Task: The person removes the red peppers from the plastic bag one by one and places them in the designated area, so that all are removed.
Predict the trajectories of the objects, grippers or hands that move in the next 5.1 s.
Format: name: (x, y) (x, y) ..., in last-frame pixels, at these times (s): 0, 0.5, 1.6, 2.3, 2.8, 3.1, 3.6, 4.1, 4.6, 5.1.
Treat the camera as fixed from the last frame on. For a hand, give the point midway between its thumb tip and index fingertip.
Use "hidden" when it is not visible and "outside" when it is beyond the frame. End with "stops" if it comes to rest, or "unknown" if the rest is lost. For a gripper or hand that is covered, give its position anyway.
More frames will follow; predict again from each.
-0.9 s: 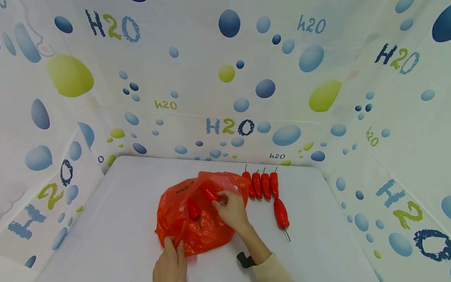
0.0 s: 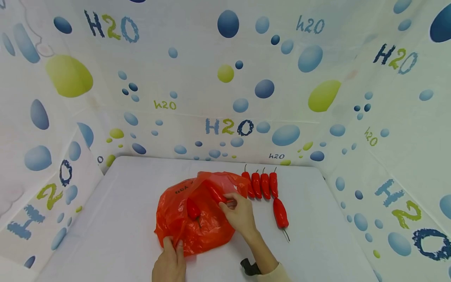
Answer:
red chili pepper: (217, 194) (221, 195) (231, 195) (241, 196) (250, 197) (257, 199) (266, 203) (269, 207) (270, 211) (272, 214)
right hand: (216, 200) (220, 202) (232, 205) (240, 206) (249, 206) (256, 207) (264, 211) (268, 215) (269, 220) (271, 223)

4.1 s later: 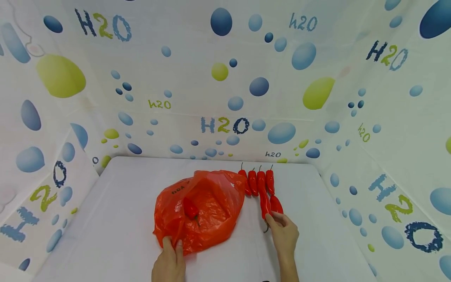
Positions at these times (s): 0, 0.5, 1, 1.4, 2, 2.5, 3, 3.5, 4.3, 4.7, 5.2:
right hand: (264, 213) (265, 217) (267, 220) (268, 221) (267, 222) (265, 223) (266, 223) (265, 220) (238, 200) (216, 202) (199, 210)

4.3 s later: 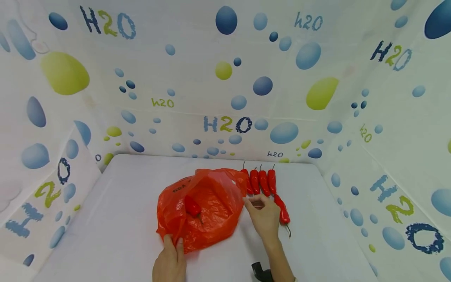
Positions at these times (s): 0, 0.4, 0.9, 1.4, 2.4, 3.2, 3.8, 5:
red chili pepper: (192, 206) (192, 206) (192, 206) (192, 206) (193, 205) (192, 205) (195, 202) (202, 197)
right hand: (240, 199) (218, 201) (201, 209) (195, 210) (190, 215) (191, 213) (194, 208) (203, 204)

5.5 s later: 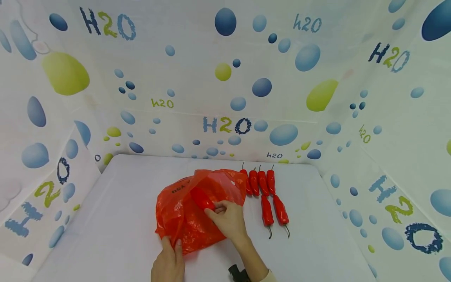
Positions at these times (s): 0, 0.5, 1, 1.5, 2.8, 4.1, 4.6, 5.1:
red chili pepper: (203, 200) (208, 198) (212, 197) (221, 195) (243, 193) (255, 200) (256, 204) (256, 208)
right hand: (204, 208) (208, 209) (213, 208) (221, 206) (241, 206) (252, 213) (254, 216) (254, 218)

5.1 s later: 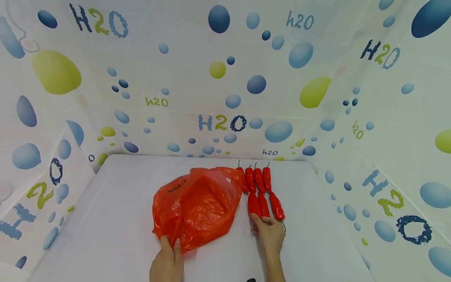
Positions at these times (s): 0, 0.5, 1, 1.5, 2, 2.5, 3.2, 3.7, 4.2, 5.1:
right hand: (252, 215) (250, 219) (251, 222) (252, 219) (248, 212) (232, 201) (198, 203) (184, 211) (176, 216) (172, 222)

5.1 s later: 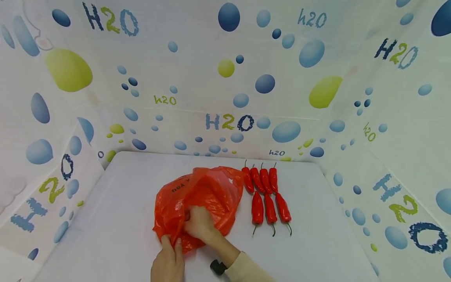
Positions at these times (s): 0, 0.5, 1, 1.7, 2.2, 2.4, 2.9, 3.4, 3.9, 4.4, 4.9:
red chili pepper: hidden hidden hidden (185, 203) (186, 204) (187, 202) (195, 199) (203, 198) (214, 196) (222, 194) (230, 194)
right hand: (177, 220) (175, 222) (175, 216) (182, 205) (184, 204) (187, 202) (198, 201) (208, 203) (219, 203) (227, 202) (233, 202)

